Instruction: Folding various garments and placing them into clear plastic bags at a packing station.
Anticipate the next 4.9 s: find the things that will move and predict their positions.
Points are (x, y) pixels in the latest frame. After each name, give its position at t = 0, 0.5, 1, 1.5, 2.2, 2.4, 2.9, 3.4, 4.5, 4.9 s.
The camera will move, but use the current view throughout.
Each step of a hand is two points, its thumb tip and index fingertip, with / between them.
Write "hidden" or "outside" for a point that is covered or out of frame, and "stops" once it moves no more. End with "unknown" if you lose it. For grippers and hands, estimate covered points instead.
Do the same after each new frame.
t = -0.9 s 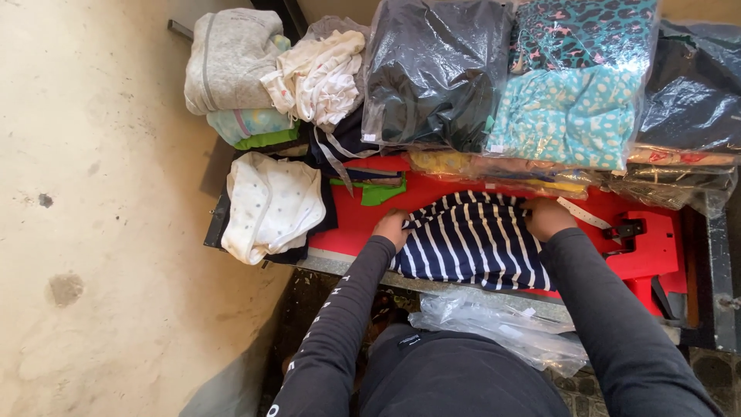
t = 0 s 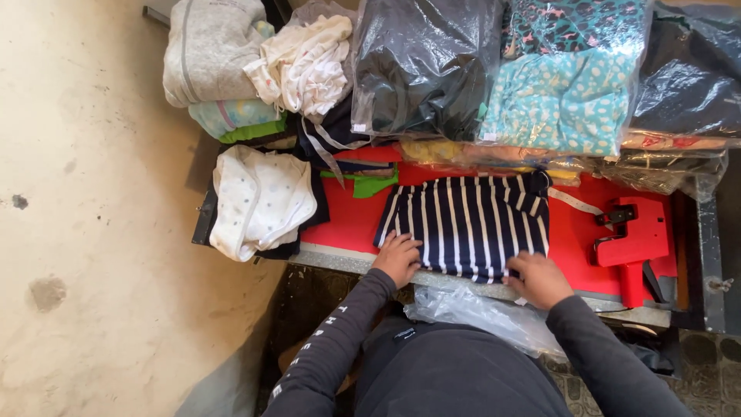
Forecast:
navy and white striped garment: (465, 227) (470, 239) (471, 234) (464, 234) (465, 237) (464, 238) (470, 238) (466, 232) (454, 227) (481, 229)
left hand: (423, 266)/(416, 261) (410, 211)/(410, 193) (419, 211)/(411, 190) (398, 208)/(393, 196) (409, 200)/(405, 189) (406, 202)/(400, 197) (403, 200)/(388, 198) (431, 240)/(418, 215) (400, 214)/(382, 208) (469, 233)/(465, 216)
right hand: (500, 282)/(506, 269) (533, 212)/(533, 196) (525, 198)/(547, 186) (511, 221)/(524, 204) (535, 221)/(538, 204) (519, 208)/(513, 187) (532, 197)/(535, 188) (476, 236)/(486, 212) (505, 232)/(520, 222) (524, 221)/(523, 226)

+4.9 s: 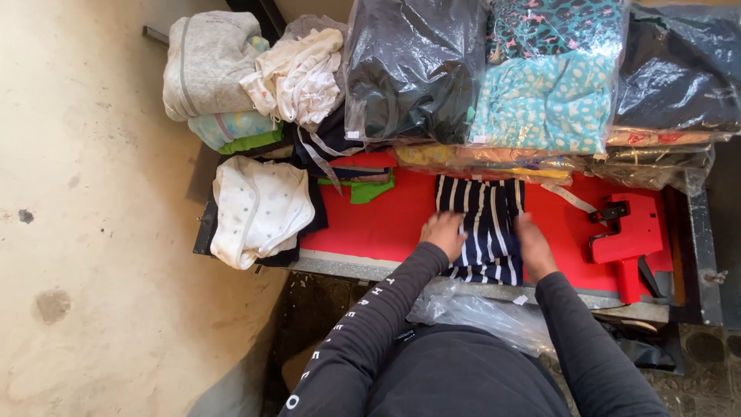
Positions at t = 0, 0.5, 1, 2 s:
navy and white striped garment: (479, 228) (479, 235) (473, 244) (471, 235)
left hand: (468, 233)/(463, 217) (445, 228)/(440, 208) (444, 240)/(430, 231) (431, 234)/(423, 220)
right hand: (521, 219)/(520, 225) (509, 226)/(534, 224) (494, 246)/(507, 239) (510, 239)/(522, 227)

